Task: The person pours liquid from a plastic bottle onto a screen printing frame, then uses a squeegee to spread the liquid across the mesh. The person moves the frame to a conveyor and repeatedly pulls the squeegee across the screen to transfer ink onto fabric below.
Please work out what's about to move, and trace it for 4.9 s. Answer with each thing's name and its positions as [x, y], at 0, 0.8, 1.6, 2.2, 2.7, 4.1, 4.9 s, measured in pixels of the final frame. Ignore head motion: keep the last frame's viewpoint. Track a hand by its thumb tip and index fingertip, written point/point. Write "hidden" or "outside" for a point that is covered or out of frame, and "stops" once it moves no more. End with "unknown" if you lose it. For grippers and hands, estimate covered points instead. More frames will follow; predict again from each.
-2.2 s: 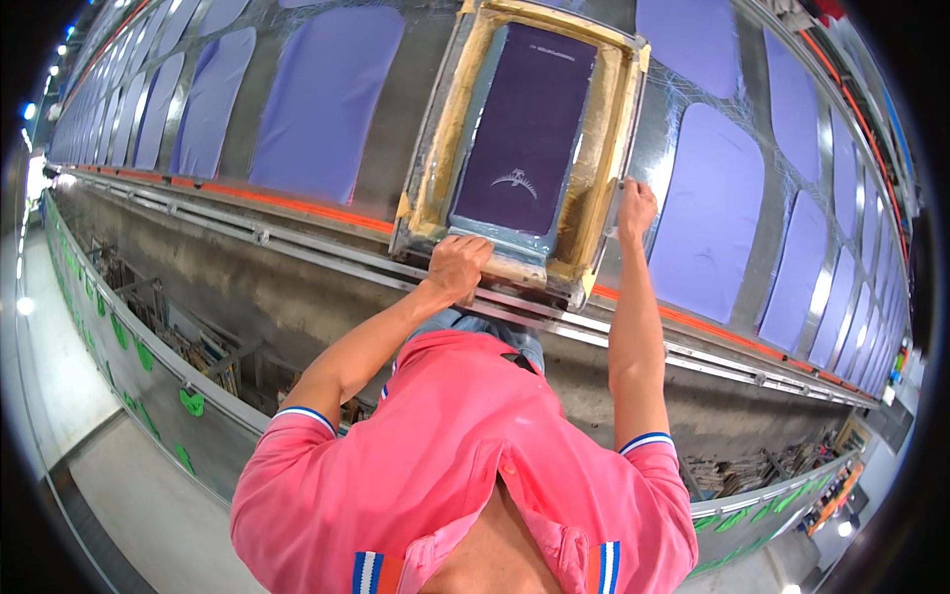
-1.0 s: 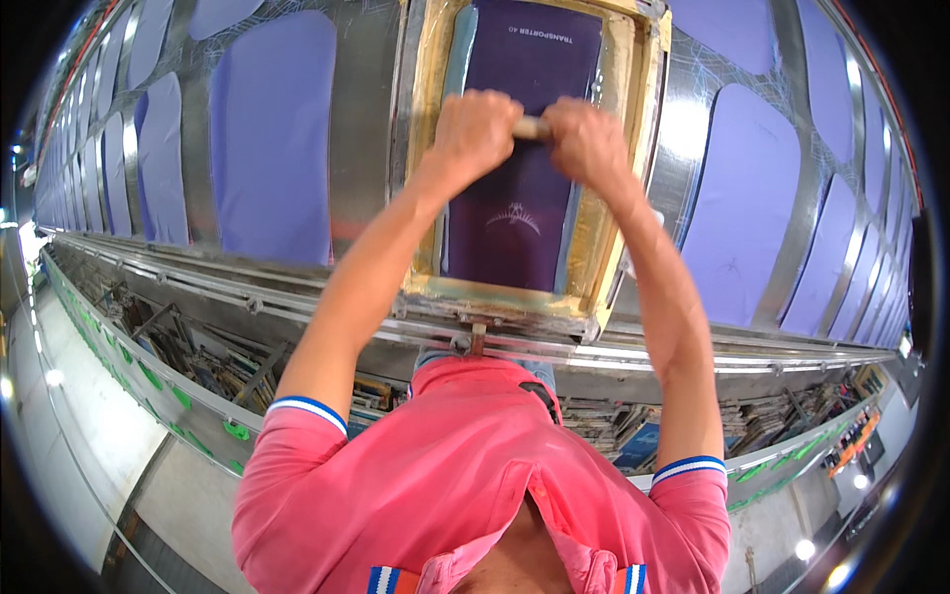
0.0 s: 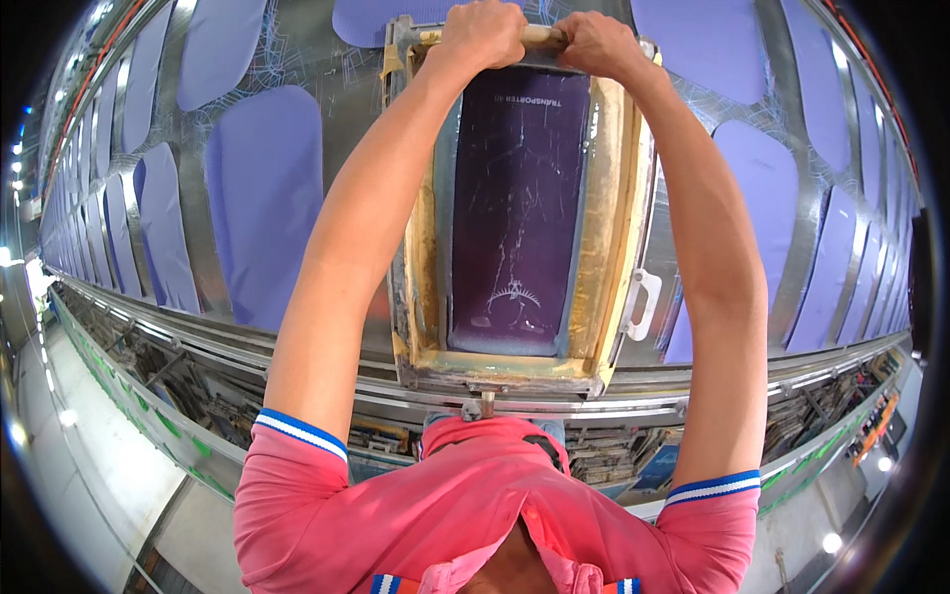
wooden screen printing frame: [517, 212] [517, 212] [342, 195] [311, 220] [284, 217] stops
wooden-handled squeegee: [537, 37] [503, 354] [342, 333] [320, 339] [292, 173] [291, 209] [292, 238]
left hand: [505, 39]/[514, 34] [479, 354]/[494, 340] [326, 333]/[334, 316] [307, 344]/[314, 331] [279, 185]/[286, 170] [274, 211]/[282, 210] [275, 240]/[285, 235]
right hand: [572, 53]/[561, 47] [570, 299]/[593, 269] [486, 215]/[491, 216] [433, 215]/[445, 214] [380, 200]/[410, 181] [307, 211]/[307, 211] [309, 243]/[304, 240]

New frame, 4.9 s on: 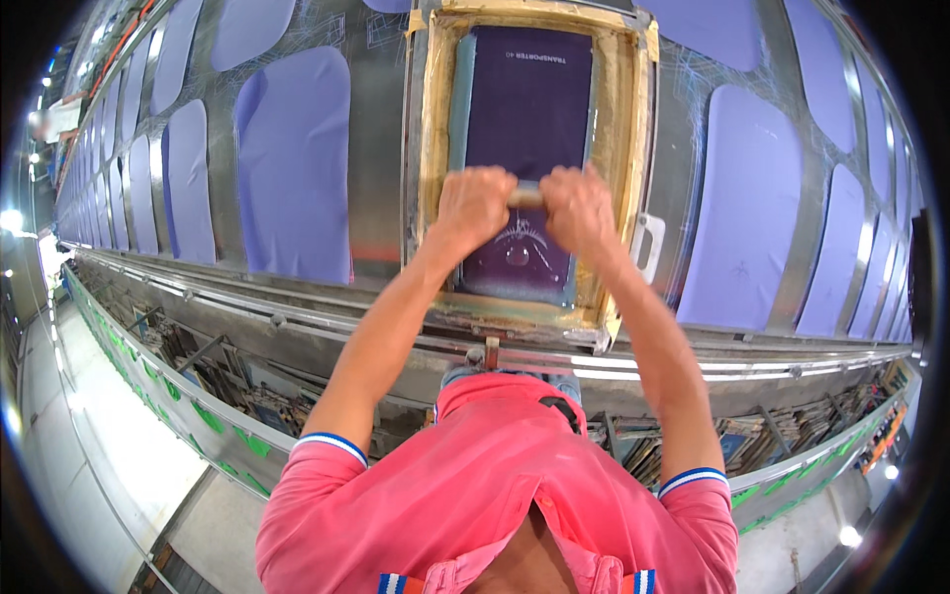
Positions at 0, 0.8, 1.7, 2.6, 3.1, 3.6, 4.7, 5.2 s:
wooden screen printing frame: [527, 168] [521, 165] [328, 162] [310, 153] [310, 153] [310, 153] [310, 153] [332, 156]
wooden-handled squeegee: [527, 195] [520, 295] [343, 267] [330, 47] [318, 96] [316, 254] [314, 201] [331, 265]
left hand: [497, 194]/[509, 190] [504, 297]/[507, 290] [334, 262]/[330, 262] [308, 57]/[319, 50] [301, 102]/[311, 98] [303, 256]/[309, 250] [301, 205]/[306, 197] [317, 264]/[323, 255]
right hand: [555, 202]/[551, 198] [677, 182]/[672, 189] [464, 153]/[474, 154] [324, 48]/[337, 21] [331, 94]/[329, 94] [328, 257]/[328, 255] [330, 206]/[325, 199] [447, 160]/[467, 162]

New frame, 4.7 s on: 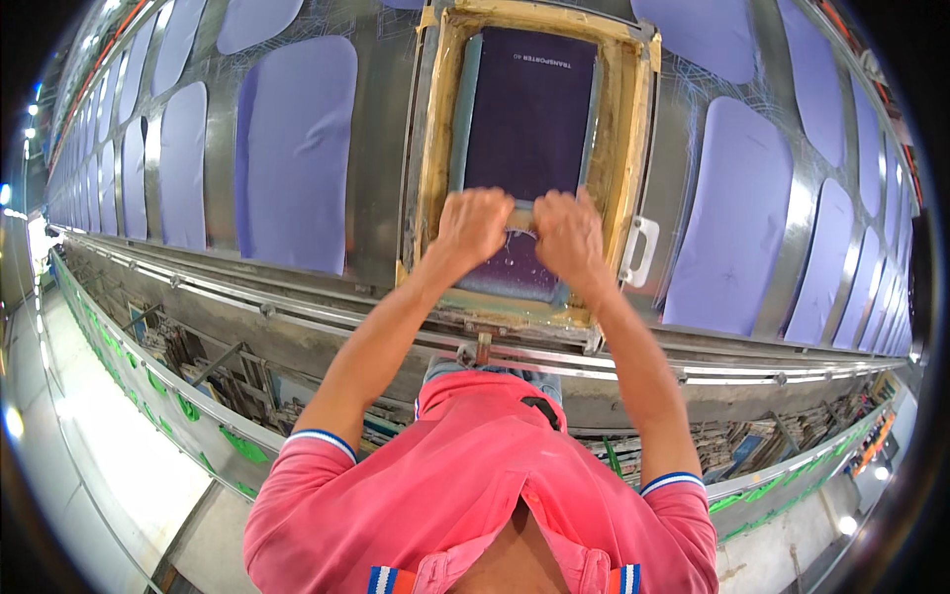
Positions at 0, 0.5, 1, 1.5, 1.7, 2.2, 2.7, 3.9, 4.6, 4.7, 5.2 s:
wooden screen printing frame: [528, 163] [530, 167] [413, 143] [360, 139] [352, 147] [346, 153] [331, 149] stops
wooden-handled squeegee: [521, 218] [515, 293] [414, 285] [316, 184] [318, 114] [294, 96] [310, 263] [328, 60] [311, 189] [316, 133] [333, 33]
left hand: [496, 219]/[505, 211] [495, 290]/[503, 280] [394, 282]/[407, 261] [298, 195]/[308, 183] [298, 111]/[311, 105] [280, 120]/[283, 117] [294, 271]/[302, 255] [309, 72]/[318, 66] [293, 192]/[302, 187] [297, 138]/[307, 133] [310, 48]/[320, 41]
right hand: [547, 228]/[543, 219] [651, 201]/[656, 204] [573, 170]/[573, 179] [456, 172]/[462, 184] [446, 171]/[455, 182] [434, 179]/[444, 189] [426, 160]/[437, 170] [343, 64]/[345, 59] [324, 191]/[326, 189] [330, 135]/[332, 133] [346, 45]/[348, 38]

